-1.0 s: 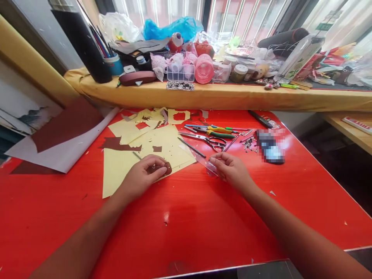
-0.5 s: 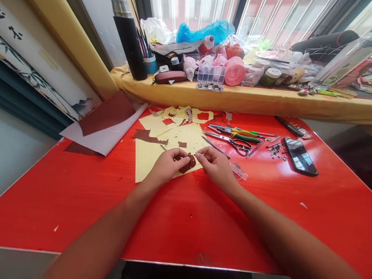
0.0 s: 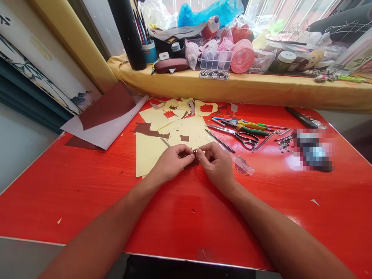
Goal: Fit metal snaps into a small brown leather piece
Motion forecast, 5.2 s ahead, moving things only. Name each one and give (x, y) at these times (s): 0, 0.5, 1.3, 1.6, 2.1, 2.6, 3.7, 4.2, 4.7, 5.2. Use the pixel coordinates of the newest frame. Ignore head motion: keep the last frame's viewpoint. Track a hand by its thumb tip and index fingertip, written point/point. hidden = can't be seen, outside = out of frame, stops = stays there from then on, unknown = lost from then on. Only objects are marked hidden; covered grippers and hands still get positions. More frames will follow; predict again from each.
left hand: (198, 155)/(195, 158) (198, 156)/(198, 157) (198, 150)/(196, 158) (199, 151)/(195, 157) (197, 153)/(195, 158) (198, 152)/(196, 157) (197, 153)/(194, 156) (195, 155)/(193, 157) (195, 156)/(193, 157) (189, 154)/(192, 157)
right hand: (199, 150)/(200, 154) (198, 153)/(199, 156) (198, 154)/(197, 156) (199, 154)/(197, 156) (197, 154)/(196, 156) (199, 151)/(198, 151) (198, 152)/(198, 155) (197, 155)/(196, 156) stops

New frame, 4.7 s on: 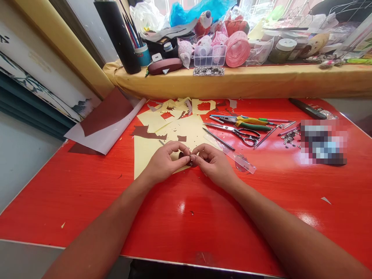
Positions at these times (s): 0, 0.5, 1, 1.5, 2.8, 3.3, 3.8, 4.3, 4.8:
left hand: (191, 157)/(189, 157) (185, 155)/(188, 157) (185, 153)/(190, 155) (188, 158)/(189, 161) (189, 154)/(186, 150) (186, 163)/(191, 149) (184, 163)/(186, 157) (185, 156)/(188, 147) (186, 157)/(190, 149)

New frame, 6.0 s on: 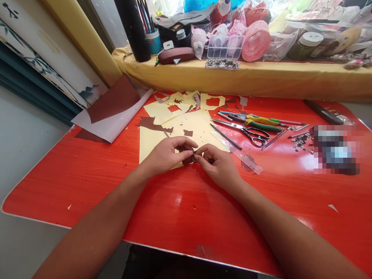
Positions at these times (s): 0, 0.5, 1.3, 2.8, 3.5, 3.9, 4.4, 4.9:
left hand: (194, 153)/(198, 150) (191, 154)/(198, 151) (194, 154)/(200, 147) (195, 156)/(193, 159) (194, 158)/(192, 160) (195, 160)/(193, 162) (198, 157)/(194, 159) (198, 156)/(194, 158)
right hand: (197, 157)/(197, 158) (198, 159)/(197, 160) (197, 153)/(197, 150) (196, 157)/(198, 159) (194, 158)/(197, 159) (194, 159)/(197, 161) (195, 157)/(199, 158) (196, 156)/(200, 156)

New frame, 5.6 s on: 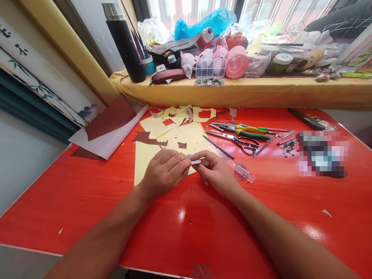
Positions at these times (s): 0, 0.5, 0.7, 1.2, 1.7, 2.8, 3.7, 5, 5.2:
small brown leather piece: (194, 160) (193, 164) (192, 164) (191, 167) (189, 168) (189, 170) (187, 170) (188, 154) (191, 156)
left hand: (186, 164)/(192, 166) (188, 164)/(188, 166) (189, 165)/(187, 166) (193, 165)/(188, 167) (193, 165)/(188, 166) (192, 170)/(190, 168) (191, 166)/(188, 168) (185, 160)/(186, 161) (189, 163)/(191, 165)
right hand: (193, 164)/(191, 162) (192, 165)/(193, 164) (190, 167)/(194, 166) (190, 167)/(194, 166) (190, 167)/(194, 167) (189, 167)/(194, 167) (190, 165)/(193, 168) (192, 159)/(194, 168) (193, 159)/(197, 169)

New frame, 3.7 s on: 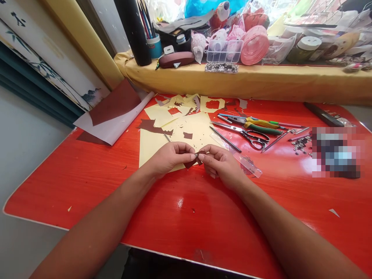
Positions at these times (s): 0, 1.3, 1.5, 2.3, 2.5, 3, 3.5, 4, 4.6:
small brown leather piece: (193, 160) (195, 144) (198, 146) (201, 147) (203, 147) (204, 144) (199, 147) (196, 150) (196, 149)
left hand: (198, 156)/(194, 158) (192, 150)/(193, 151) (196, 153)/(198, 155) (196, 156)/(202, 157) (198, 156)/(201, 157) (210, 154)/(204, 156) (202, 153)/(195, 157) (199, 157)/(192, 160) (198, 156)/(193, 155)
right hand: (198, 155)/(200, 158) (200, 149)/(200, 159) (201, 149)/(204, 159) (200, 156)/(205, 159) (202, 153)/(205, 157) (205, 148)/(207, 153) (202, 151)/(204, 156) (199, 155)/(203, 159) (198, 154)/(199, 156)

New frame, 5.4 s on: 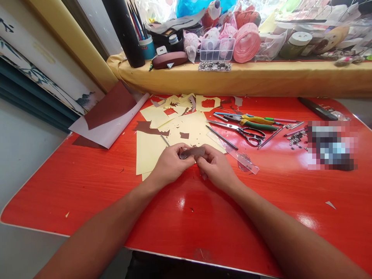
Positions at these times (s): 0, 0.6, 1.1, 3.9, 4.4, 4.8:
small metal snap: hidden hidden hidden hidden (288, 143) (242, 155)
right hand: (197, 159)/(197, 159) (194, 160)/(196, 161) (197, 163)/(199, 163) (298, 143)/(296, 145) (292, 143)/(293, 146) (247, 159)/(246, 160)

